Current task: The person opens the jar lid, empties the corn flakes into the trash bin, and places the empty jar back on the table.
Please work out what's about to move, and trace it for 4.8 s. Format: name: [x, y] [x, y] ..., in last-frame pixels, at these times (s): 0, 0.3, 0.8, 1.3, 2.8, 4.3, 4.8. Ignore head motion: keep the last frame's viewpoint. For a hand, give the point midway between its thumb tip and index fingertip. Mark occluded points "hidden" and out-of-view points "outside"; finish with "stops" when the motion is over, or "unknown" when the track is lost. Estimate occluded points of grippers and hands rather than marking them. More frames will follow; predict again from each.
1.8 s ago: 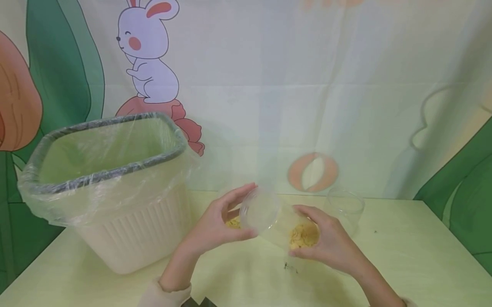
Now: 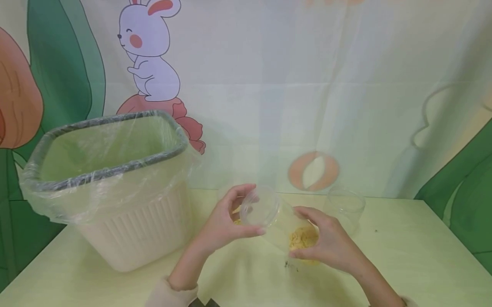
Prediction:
tall clear plastic jar: [286, 226] [285, 226] [285, 228] [285, 229] [283, 233] [303, 217] [312, 211]
clear round jar lid: [260, 208] [258, 209] [257, 211] [258, 210] [255, 214] [247, 202] [258, 219]
left hand: [259, 203] [257, 202] [255, 205] [258, 204] [253, 208] [246, 199] [257, 212]
right hand: [286, 226] [287, 226] [286, 227] [287, 227] [285, 231] [302, 217] [309, 211]

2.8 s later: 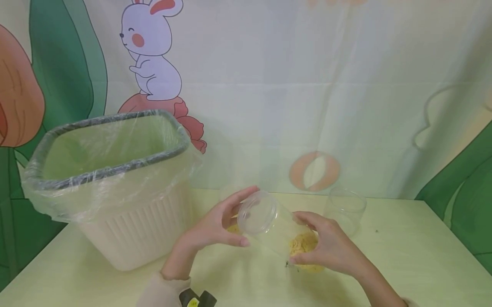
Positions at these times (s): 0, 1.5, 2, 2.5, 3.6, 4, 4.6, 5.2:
tall clear plastic jar: [284, 232] [305, 216] [314, 210] [311, 212] [309, 213] stops
clear round jar lid: [257, 213] [248, 201] [260, 218] [268, 233] [271, 248] [271, 250] [272, 253] hidden
left hand: [255, 207] [248, 198] [258, 212] [266, 224] [268, 235] [267, 239] [267, 240] unknown
right hand: [287, 230] [303, 216] [311, 210] [310, 211] stops

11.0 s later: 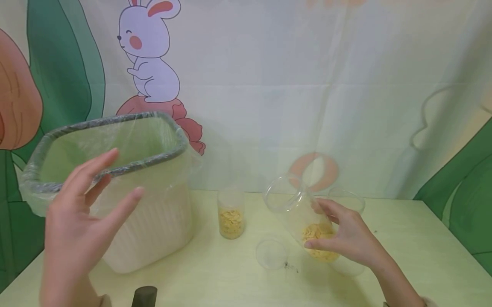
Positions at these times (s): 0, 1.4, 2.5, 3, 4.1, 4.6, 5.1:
tall clear plastic jar: [301, 218] [299, 219] hidden [298, 220] [271, 193] [256, 178] [239, 161]
left hand: [140, 172] [59, 167] [56, 172] stops

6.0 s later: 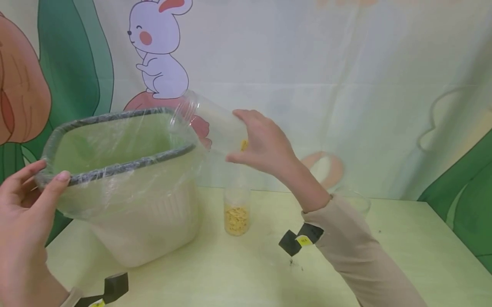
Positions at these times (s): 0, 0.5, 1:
tall clear plastic jar: [218, 129] [206, 119] [195, 114]
right hand: [233, 137] [223, 125] [214, 120]

